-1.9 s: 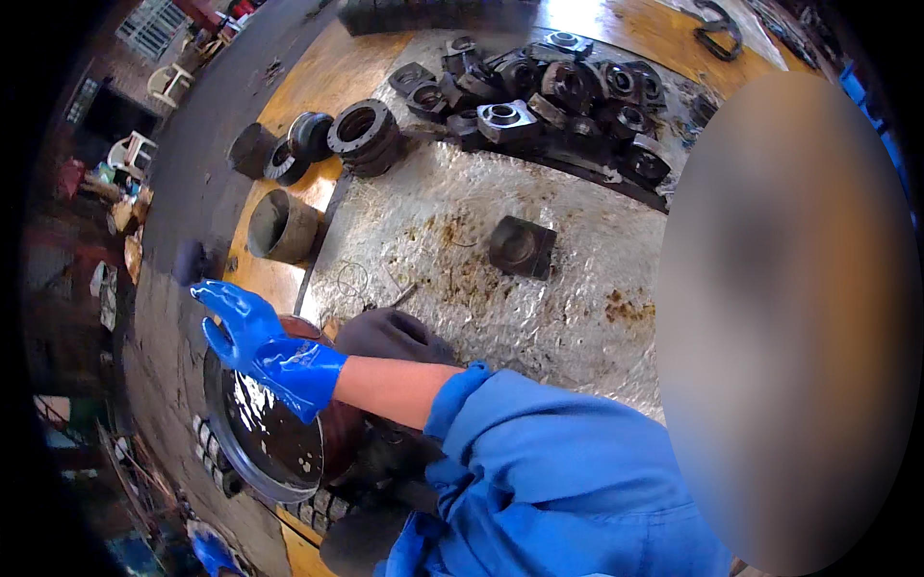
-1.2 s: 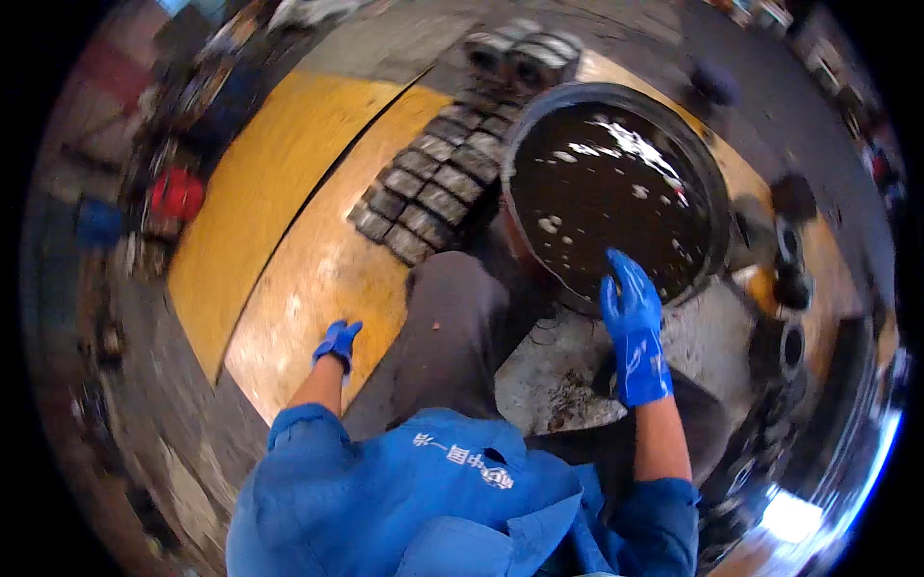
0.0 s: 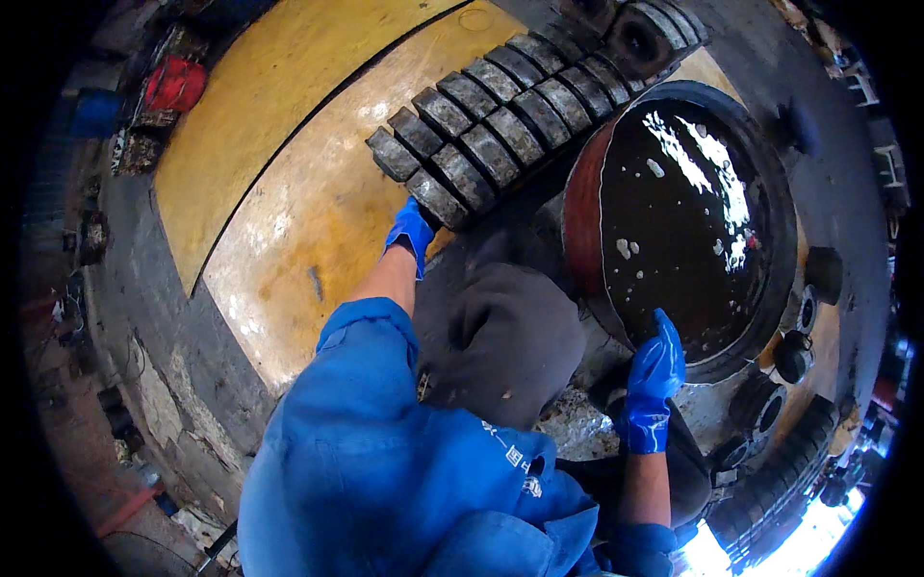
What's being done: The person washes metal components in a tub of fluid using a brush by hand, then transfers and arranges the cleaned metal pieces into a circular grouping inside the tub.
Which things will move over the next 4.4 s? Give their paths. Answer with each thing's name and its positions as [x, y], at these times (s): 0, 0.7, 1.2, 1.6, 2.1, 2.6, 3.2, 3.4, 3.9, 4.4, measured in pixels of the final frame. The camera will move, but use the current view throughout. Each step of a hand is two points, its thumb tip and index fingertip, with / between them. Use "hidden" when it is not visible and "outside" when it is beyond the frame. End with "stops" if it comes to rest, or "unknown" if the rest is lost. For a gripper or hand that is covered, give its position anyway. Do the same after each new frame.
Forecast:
square steel bearing block: [436, 201] [435, 201] [380, 218] [485, 145] [750, 182] [731, 179] [734, 173] stops
left hand: [434, 198]/[437, 190] [439, 220]/[441, 205] [358, 173]/[388, 186] [455, 23]/[466, 69] [764, 112]/[747, 127] [742, 132]/[731, 141] [740, 132]/[727, 132] [725, 108]/[717, 110] [426, 70]/[424, 76] [437, 159]/[442, 171]
right hand: [657, 336]/[661, 318] [646, 338]/[653, 318] [633, 335]/[639, 317] [631, 329]/[638, 313] [631, 329]/[635, 322] [624, 333]/[636, 322] [623, 335]/[638, 319] [627, 333]/[641, 317] [634, 337]/[641, 318] [645, 343]/[644, 326]

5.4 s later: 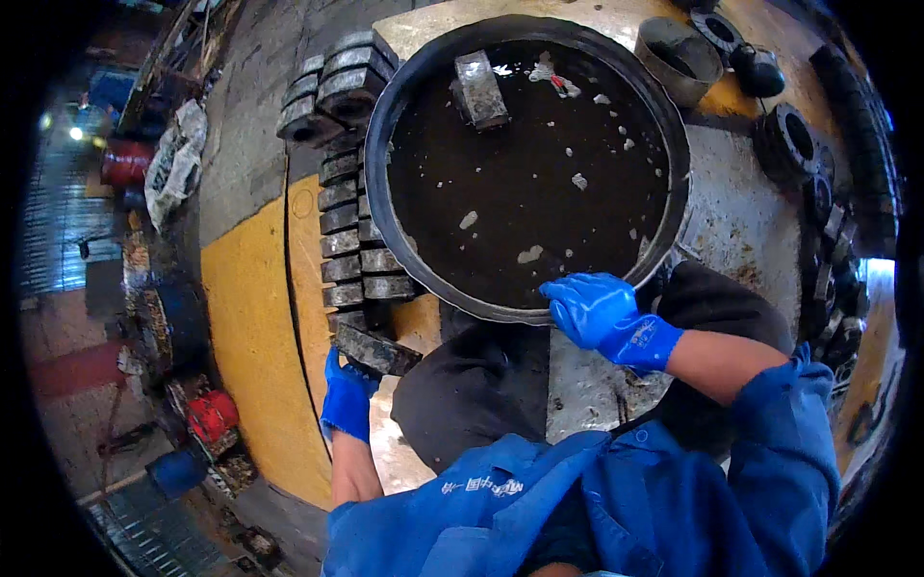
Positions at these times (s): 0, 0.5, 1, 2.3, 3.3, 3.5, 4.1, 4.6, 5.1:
square steel bearing block: [375, 349] [320, 284] [445, 125] stops
square steel bearing block: [346, 319] [346, 319] [346, 319] [346, 319] [371, 338] [370, 346] [355, 368] [299, 272] [453, 205]
left hand: [333, 341]/[360, 331] [235, 270]/[294, 263] [383, 85]/[415, 101] [291, 226]/[307, 225] [345, 345]/[363, 331] [350, 350]/[366, 335] [310, 360]/[339, 348] [210, 255]/[259, 240] [398, 163]/[432, 173]
right hand: [556, 307]/[550, 288] [549, 303]/[547, 286] [542, 309]/[547, 296] [553, 304]/[547, 286] [577, 297]/[573, 286] [574, 301]/[565, 289] [554, 304]/[550, 291] [548, 301]/[549, 292] [544, 311]/[546, 301]

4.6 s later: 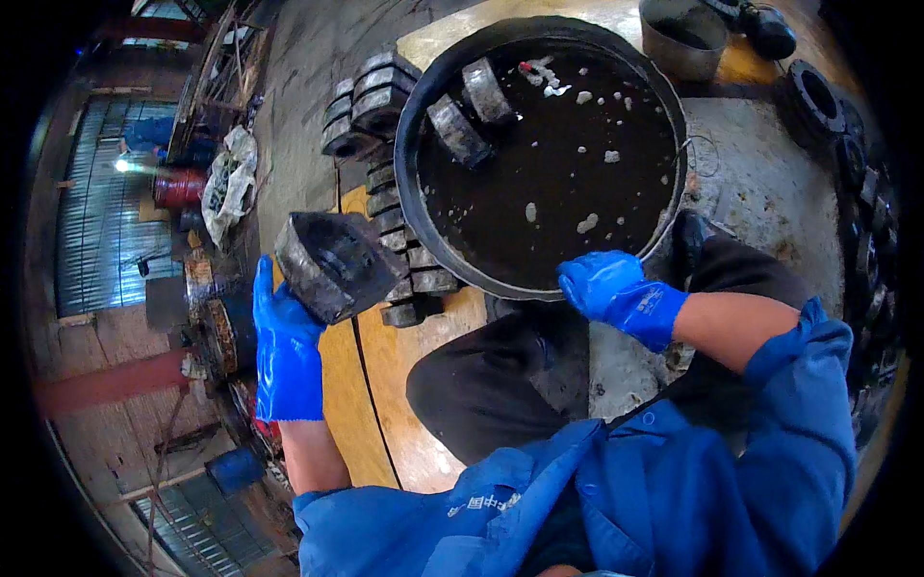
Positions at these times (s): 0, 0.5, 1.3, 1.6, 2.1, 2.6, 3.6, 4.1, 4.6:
square steel bearing block: [339, 265] [478, 198] [467, 207] [460, 212] stops
square steel bearing block: [403, 314] [403, 314] [403, 314] [403, 314] [403, 314] [414, 312] [399, 364] [339, 295] [529, 171]
left hand: [266, 256]/[307, 244] [422, 170]/[456, 176] [440, 195]/[455, 185] [428, 194]/[444, 187] [373, 294]/[392, 290] [397, 315]/[406, 309] [368, 352]/[396, 345] [273, 293]/[299, 274] [471, 142]/[497, 147]
right hand: [566, 283]/[569, 275] [563, 292]/[566, 283] [562, 290]/[569, 286] [564, 288]/[567, 281] [579, 284]/[571, 271] [588, 284]/[583, 273] [573, 290]/[573, 283] [565, 290]/[566, 281] [557, 294]/[561, 289]

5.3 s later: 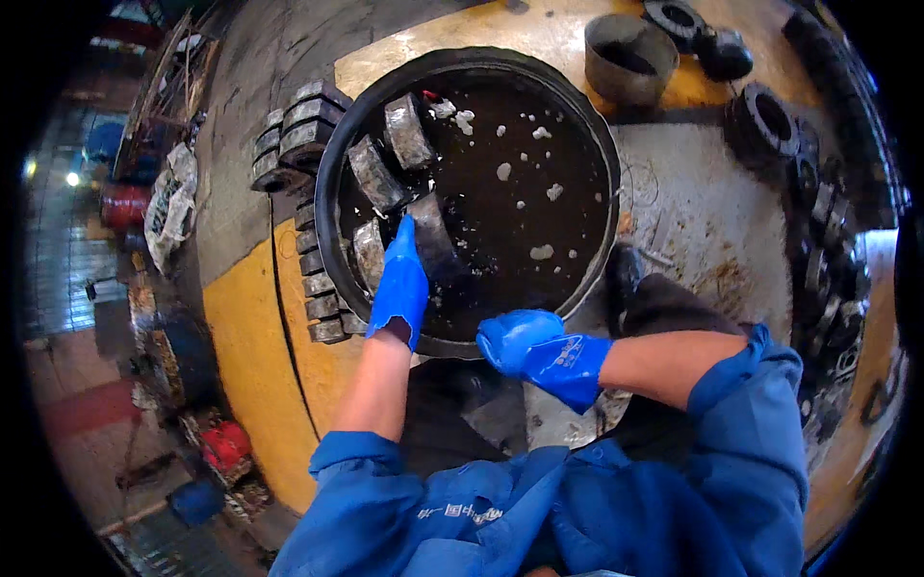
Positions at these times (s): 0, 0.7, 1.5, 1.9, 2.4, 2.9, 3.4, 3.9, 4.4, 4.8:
square steel bearing block: [433, 237] [453, 225] [451, 217] [441, 211] [450, 214] [446, 221] [485, 184] [458, 107] [458, 99] [445, 107]
brush with red-tipped handle: [432, 98] [439, 95] [349, 122] [363, 147] [378, 146] stops
left hand: [413, 218]/[436, 213] [428, 213]/[427, 218] [432, 204]/[430, 210] [431, 204]/[434, 206] [435, 229]/[446, 232] [451, 240]/[481, 217] [495, 200]/[500, 184] [477, 136]/[480, 123] [424, 183]/[456, 162] [437, 272]/[420, 246]
right hand: [487, 342]/[491, 335] [446, 101]/[447, 72] [359, 127]/[342, 127] [413, 173]/[382, 173] [433, 204]/[445, 184] [439, 228]/[441, 241] [501, 173]/[491, 183] [465, 98]/[464, 104] [472, 107]/[477, 99] [387, 252]/[399, 253]

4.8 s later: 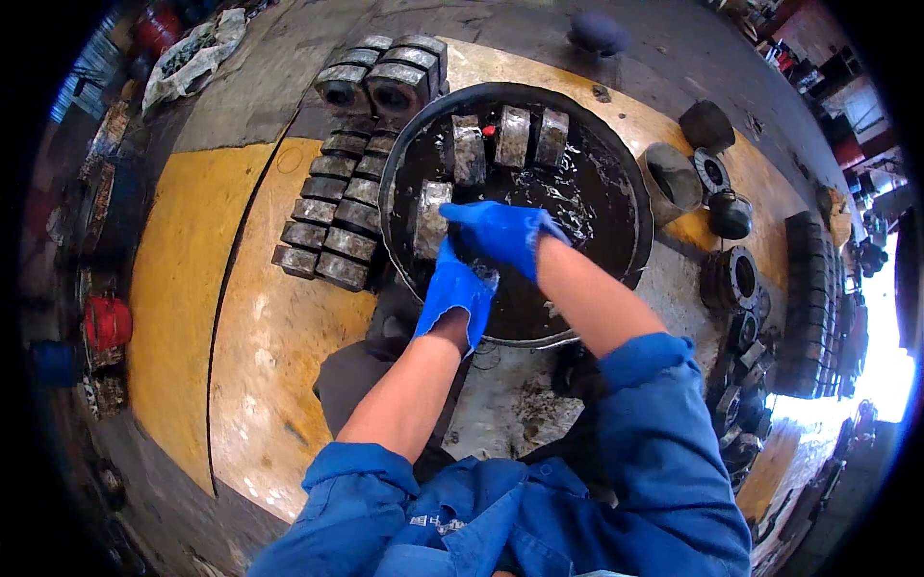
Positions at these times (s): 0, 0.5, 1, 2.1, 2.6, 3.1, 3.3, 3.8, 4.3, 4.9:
square steel bearing block: [430, 219] [442, 225] [522, 241] [580, 147] stops
square steel bearing block: [342, 270] [342, 270] [342, 270] [342, 270] [342, 270] [342, 270] [342, 271] [345, 278] [279, 308] [525, 208]
left hand: [491, 256]/[479, 228] [470, 266]/[473, 247] [543, 281]/[557, 274] [600, 178]/[611, 178] [413, 154]/[434, 153] [325, 290]/[317, 276] [340, 287]/[339, 269] [319, 265]/[341, 266] [241, 261]/[268, 267] [470, 119]/[477, 136]
right hand: [450, 217]/[446, 225] [445, 216]/[436, 239] [525, 235]/[516, 248] [593, 173]/[592, 157] [545, 241]/[542, 225] [499, 312]/[489, 290] [498, 313]/[487, 291] [492, 317]/[486, 293] [479, 314]/[478, 292] [582, 207]/[534, 206]

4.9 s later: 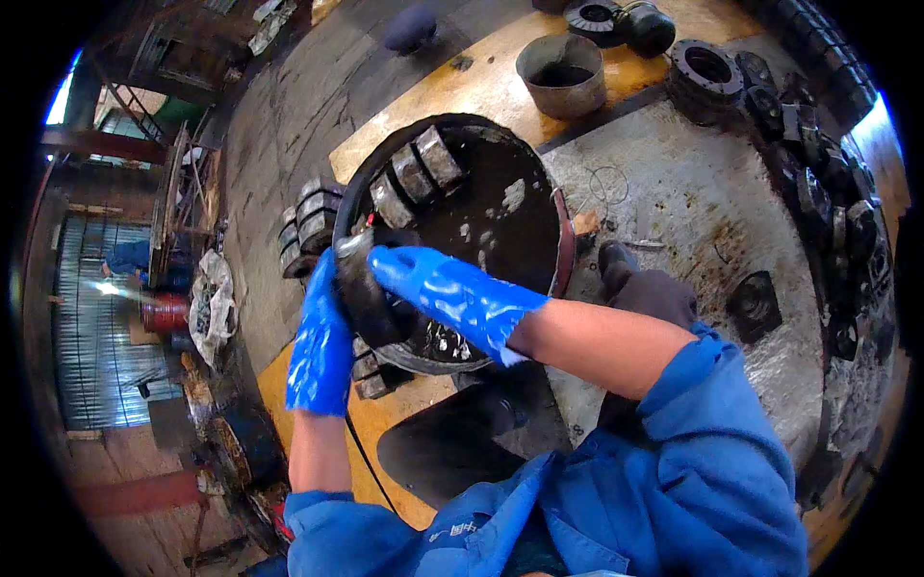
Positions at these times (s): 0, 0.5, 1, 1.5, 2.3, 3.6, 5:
square steel bearing block: [371, 288] [480, 190] [491, 182] [483, 175] stops
square steel bearing block: [372, 387] [372, 387] [372, 387] [372, 387] [372, 387] [395, 385] [355, 320]
left hand: [327, 251]/[352, 245] [444, 159]/[464, 160] [465, 163]/[484, 163] [509, 222]/[499, 206] [459, 220]/[464, 206] [380, 394]/[391, 379] [313, 315]/[345, 299]
right hand: [385, 259]/[379, 279] [467, 171]/[473, 176] [489, 146]/[488, 145] [487, 168]/[487, 160] [477, 145]/[483, 136] [460, 364]/[434, 356] [332, 314]/[351, 308]

